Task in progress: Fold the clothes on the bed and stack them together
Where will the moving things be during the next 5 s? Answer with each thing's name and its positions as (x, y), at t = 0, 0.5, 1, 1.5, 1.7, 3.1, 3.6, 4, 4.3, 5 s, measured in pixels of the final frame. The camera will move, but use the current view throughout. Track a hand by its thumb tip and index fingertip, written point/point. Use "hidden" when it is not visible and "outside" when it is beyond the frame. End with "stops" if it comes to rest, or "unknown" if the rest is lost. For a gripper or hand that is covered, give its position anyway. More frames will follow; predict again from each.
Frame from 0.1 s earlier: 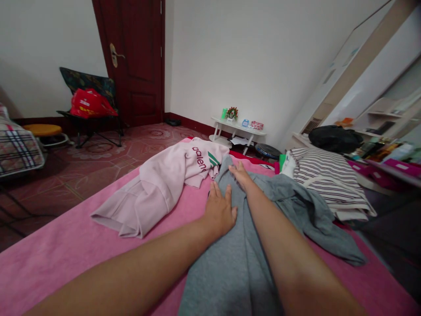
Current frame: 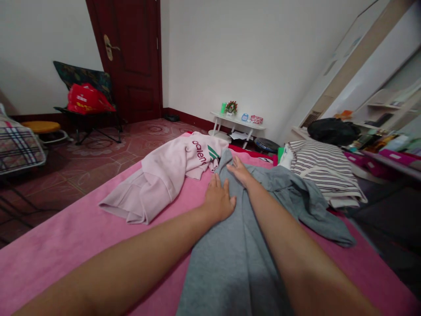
gray long-sleeve shirt with black lettering: (240, 228) (247, 263) (260, 282) (263, 251) (250, 245) (257, 220) (254, 221) (252, 224) (246, 224) (246, 220)
left hand: (236, 196)/(226, 179) (238, 211)/(233, 192) outside outside (252, 212)/(249, 190) (223, 173)/(221, 167) (239, 166)/(238, 158) (228, 169)/(232, 165) stops
right hand: (226, 164)/(232, 154) (242, 203)/(239, 188) (245, 218)/(240, 201) (252, 217)/(245, 206) (271, 211)/(266, 198) (228, 299)/(212, 265) unknown

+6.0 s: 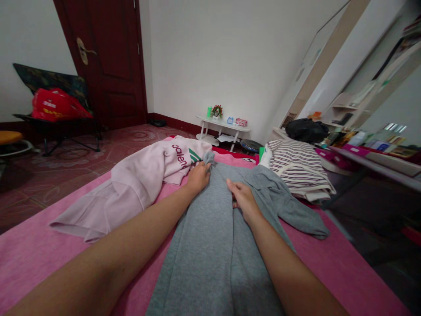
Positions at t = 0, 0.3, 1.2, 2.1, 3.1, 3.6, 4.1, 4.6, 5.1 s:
gray long-sleeve shirt with black lettering: (227, 224) (228, 224) (228, 224) (229, 229) (231, 241) (236, 234) (236, 246) (232, 247) (229, 242)
left hand: (208, 173)/(212, 166) (208, 173)/(212, 166) (208, 173)/(211, 164) (214, 173)/(218, 159) (225, 190)/(222, 179) (223, 211)/(222, 195) (222, 212)/(229, 203) (227, 216)/(236, 197) (226, 213)/(234, 196)
right hand: (227, 183)/(227, 187) (228, 190)/(225, 191) (234, 183)/(235, 187) (213, 194)/(212, 187) (229, 201)/(220, 197) (303, 217)/(304, 218) (317, 152)/(322, 152) (253, 198)/(246, 193) (251, 204)/(247, 198)

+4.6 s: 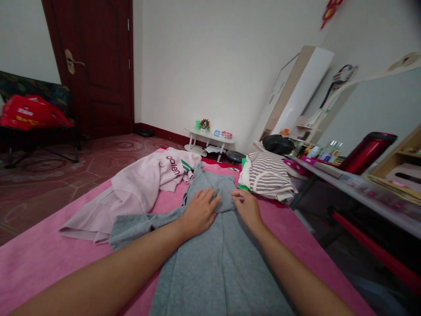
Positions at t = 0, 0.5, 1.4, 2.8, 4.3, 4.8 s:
right hand: (236, 199)/(231, 195) (235, 205)/(232, 201) stops

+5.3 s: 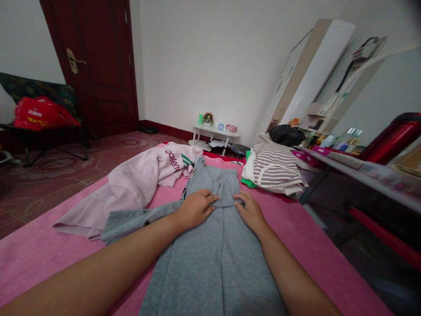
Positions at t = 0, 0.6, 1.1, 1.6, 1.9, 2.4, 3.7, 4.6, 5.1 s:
gray long-sleeve shirt with black lettering: (218, 239) (218, 239) (218, 239) (218, 239) (218, 239) (218, 242) (205, 230) (204, 217) (206, 216)
left hand: (214, 208)/(221, 200) (214, 208)/(221, 200) (214, 208)/(220, 199) (214, 208)/(221, 200) (214, 208)/(220, 200) (214, 209)/(220, 200) (203, 162)/(207, 157) (141, 165)/(151, 166) (138, 149)/(143, 155)
right hand: (237, 202)/(233, 197) (237, 202)/(233, 198) (237, 202)/(233, 198) (237, 202)/(233, 197) (237, 202)/(233, 198) (236, 205)/(233, 197) outside (212, 180)/(216, 175) (214, 180)/(217, 175)

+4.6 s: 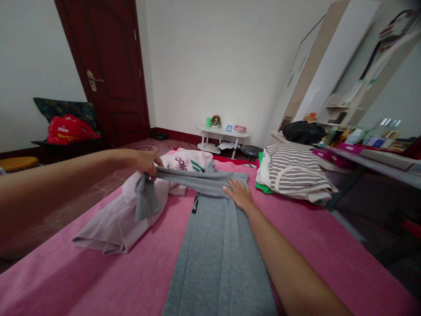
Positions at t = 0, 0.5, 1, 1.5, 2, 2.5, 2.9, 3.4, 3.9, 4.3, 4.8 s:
gray long-sleeve shirt with black lettering: (218, 230) (221, 233) (219, 217) (220, 235) (220, 248) (221, 283) (221, 305) (220, 310) (218, 304) (220, 292) (227, 229)
left hand: (151, 175)/(162, 175) (147, 162)/(152, 168) unknown
right hand: (224, 187)/(228, 181) (226, 187)/(229, 181) (240, 184)/(234, 179) (242, 186)/(236, 182) (238, 194)/(236, 187) (242, 248)/(238, 223) (242, 267)/(235, 269) outside/(225, 286) outside outside unknown

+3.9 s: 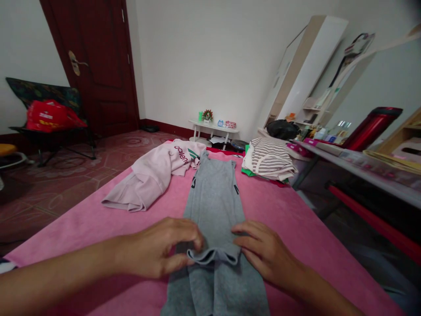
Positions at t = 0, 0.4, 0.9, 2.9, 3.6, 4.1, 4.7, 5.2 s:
gray long-sleeve shirt with black lettering: (215, 219) (215, 220) (220, 190) (215, 209) (216, 205) stops
left hand: (192, 256)/(200, 252) (185, 235)/(205, 232) (206, 181)/(203, 184) (203, 206)/(199, 197) (203, 185)/(205, 175) (206, 171)/(212, 167) (213, 168)/(211, 157) (211, 167)/(214, 160)
right hand: (247, 245)/(232, 243) (244, 246)/(228, 230) unknown

